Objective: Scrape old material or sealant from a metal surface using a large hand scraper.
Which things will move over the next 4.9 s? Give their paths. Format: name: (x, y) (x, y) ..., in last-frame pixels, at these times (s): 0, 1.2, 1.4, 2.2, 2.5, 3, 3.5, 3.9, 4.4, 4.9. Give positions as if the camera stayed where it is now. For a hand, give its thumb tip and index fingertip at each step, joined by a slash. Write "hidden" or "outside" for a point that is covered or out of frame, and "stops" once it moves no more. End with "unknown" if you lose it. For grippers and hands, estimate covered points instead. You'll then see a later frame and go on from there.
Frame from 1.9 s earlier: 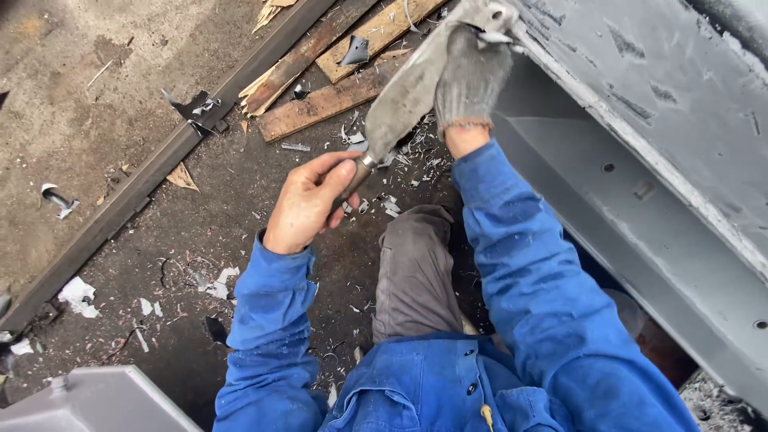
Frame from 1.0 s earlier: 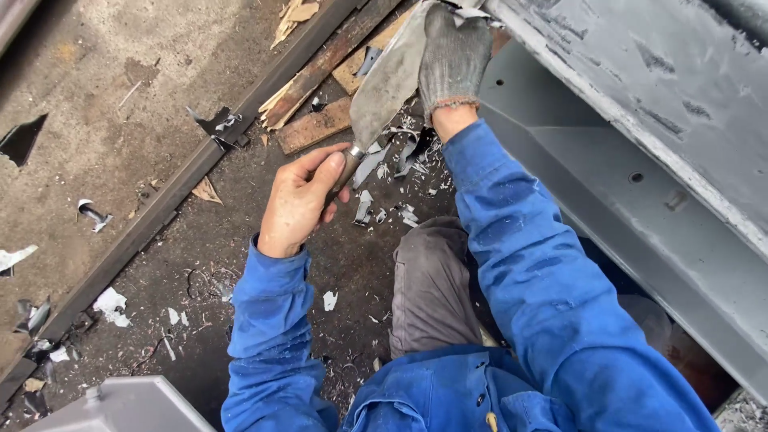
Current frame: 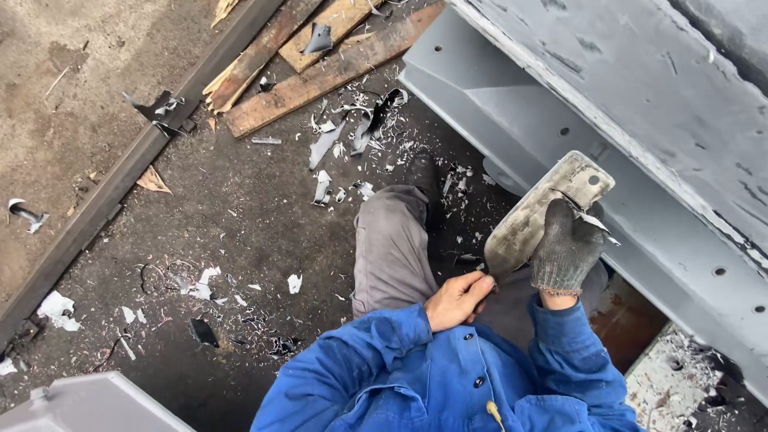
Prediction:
large cleaver-shaped steel scraper: (528, 226) (448, 136) (432, 136) (405, 121) (399, 121) (408, 132) (450, 139) (438, 124) (582, 216) (547, 202)
left hand: (488, 280)/(494, 293) (386, 196)/(383, 188) (373, 197)/(371, 190) (352, 171)/(354, 182) (349, 172)/(353, 181) (366, 183)/(373, 191) (422, 201)/(431, 198) (407, 194)/(416, 191) (507, 261)/(507, 251) (481, 255)/(481, 249)
right hand: (555, 199)/(565, 189) (478, 98)/(483, 101) (466, 95)/(462, 106) (437, 74)/(434, 86) (424, 75)/(426, 78) (443, 96)/(446, 95) (479, 84)/(475, 107) (467, 73)/(465, 91) (621, 201)/(625, 198) (586, 177)/(577, 179)

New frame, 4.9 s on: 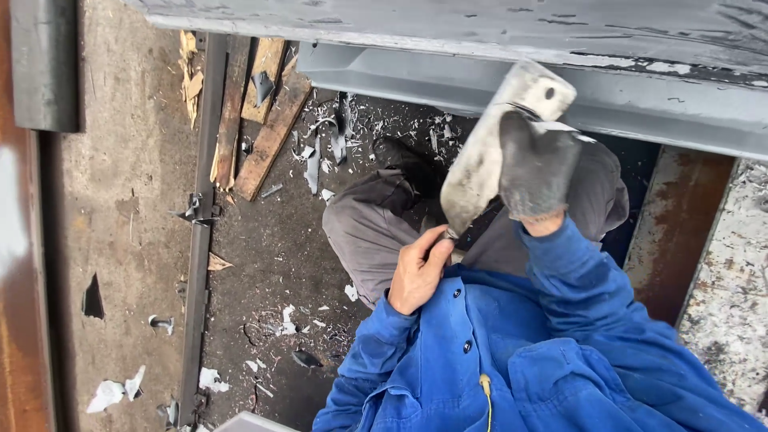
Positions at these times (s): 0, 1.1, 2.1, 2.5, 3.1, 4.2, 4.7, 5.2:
large cleaver-shaped steel scraper: (486, 156) (640, 182) (728, 196) (576, 172) (583, 134) (628, 111) (714, 111) (659, 96)
left hand: (446, 240)/(450, 228) (551, 281)/(556, 262) (663, 303)/(641, 306) (568, 279)/(552, 287) (450, 222)/(443, 203) (506, 158)/(489, 155) (600, 159)/(575, 147) (498, 158)/(489, 161)
right hand: (505, 116)/(501, 119) (672, 179)/(698, 157) outside (610, 115)/(608, 111) (638, 142)/(732, 100) (641, 101)/(669, 71) outside (698, 87)/(733, 57)

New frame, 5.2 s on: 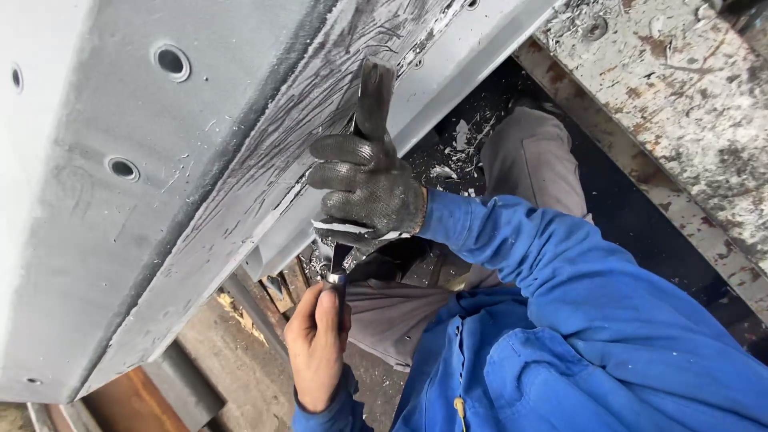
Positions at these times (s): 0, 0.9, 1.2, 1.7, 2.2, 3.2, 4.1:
large cleaver-shaped steel scraper: (358, 186) (413, 129) (383, 175) (461, 77) (480, 72) (513, 86) (514, 120)
left hand: (328, 297)/(340, 288) (362, 267)/(347, 250) (335, 309)/(322, 286) (410, 196)/(406, 186) (415, 210)/(401, 186) (466, 227)/(446, 185) (480, 241)/(457, 208)
right hand: (330, 207)/(324, 184) (381, 175)/(385, 158) (359, 207)/(365, 187) (427, 88)/(429, 78) (437, 66)/(430, 60) (481, 86)/(485, 91) (602, 68)/(642, 22)

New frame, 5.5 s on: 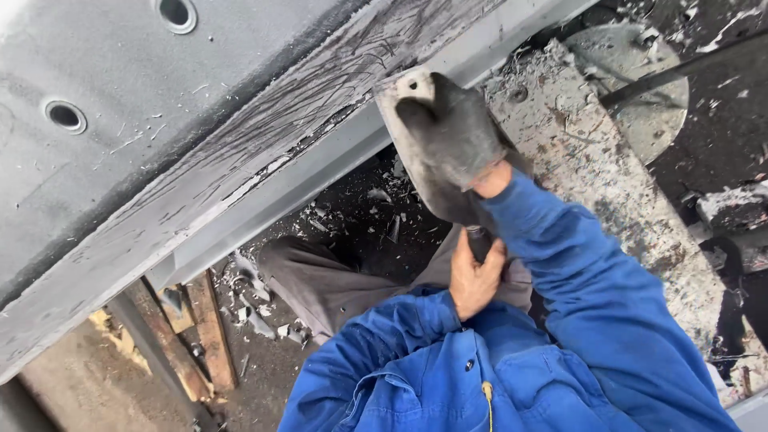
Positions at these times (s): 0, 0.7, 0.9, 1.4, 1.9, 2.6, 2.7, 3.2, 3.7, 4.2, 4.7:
large cleaver-shaped steel scraper: (432, 162) (440, 154) (450, 151) (454, 158) (329, 208) (208, 264) (213, 259) (217, 254) (209, 265) (246, 216) (231, 227)
left hand: (502, 241)/(491, 235) (496, 251)/(490, 252) (495, 262)/(494, 266) (493, 260)/(481, 257) (340, 308)/(322, 295) (175, 348)/(166, 338) (179, 339)/(167, 330) (181, 334)/(168, 326) (163, 350)/(154, 337) (197, 291)/(191, 278) (182, 312)/(176, 299)
right hand: (416, 97)/(428, 86) (420, 96)/(418, 84) (435, 89)/(435, 75) (446, 112)/(449, 101) (331, 208)/(348, 148) (221, 268)/(171, 219) (213, 270)/(180, 234) (233, 238)/(220, 218) (227, 252)/(222, 239) (263, 194)/(261, 189) (241, 213)/(232, 208)

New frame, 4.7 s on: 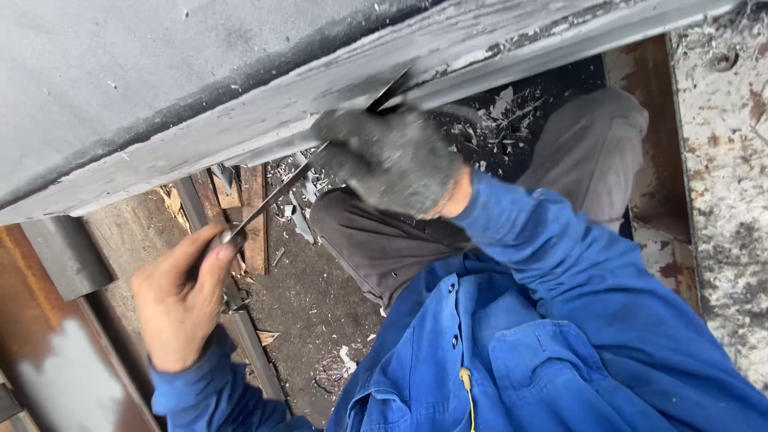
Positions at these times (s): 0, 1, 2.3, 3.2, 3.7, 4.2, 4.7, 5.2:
large cleaver-shaped steel scraper: (306, 166) (329, 170) (416, 139) (579, 128) (584, 108) (548, 127) (525, 129) (509, 131)
left hand: (231, 249)/(225, 232) (264, 241)/(256, 224) (328, 207)/(320, 190) (507, 248)/(488, 223) (567, 241)/(560, 239) (548, 244)/(537, 247) (543, 247)/(533, 253) (539, 248)/(529, 255)
right hand: (329, 153)/(323, 145) (354, 161)/(352, 134) (448, 111)/(454, 93) (626, 91)/(685, 33) (616, 33)/(617, 10) (560, 52)/(556, 27) (529, 63)/(534, 31) (498, 68)/(498, 40)

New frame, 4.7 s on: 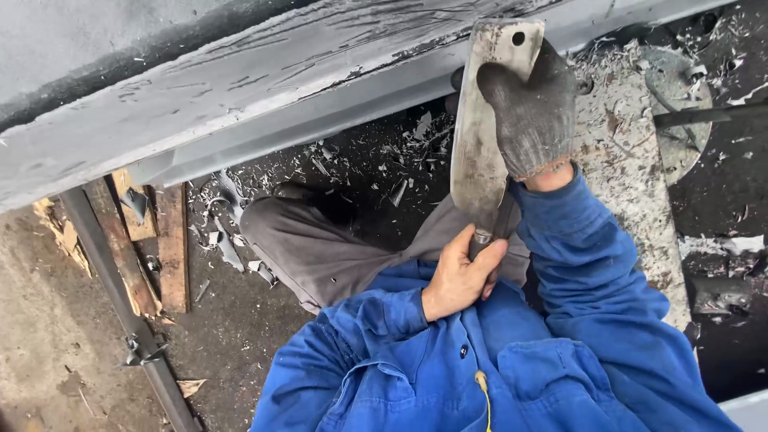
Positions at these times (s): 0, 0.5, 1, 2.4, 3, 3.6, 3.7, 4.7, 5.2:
large cleaver-shaped steel scraper: (486, 138) (473, 138) (409, 147) (448, 149) (460, 156) (443, 156) (427, 160) (366, 191) (477, 208)
left hand: (503, 248)/(494, 255) (499, 249)/(491, 256) (472, 247)/(467, 255) (462, 243)/(453, 251) (462, 242)/(453, 240) (456, 256)/(443, 265) (452, 261)/(444, 270) (411, 265)/(415, 275) (458, 279)/(443, 276)
right hand: (489, 78)/(493, 52) (463, 79)/(463, 56) (405, 93)/(405, 76) (434, 98)/(432, 73) (465, 110)/(478, 88) (448, 102)/(455, 76) (436, 104)/(441, 78) (352, 146)/(347, 129) (525, 147)/(515, 142)

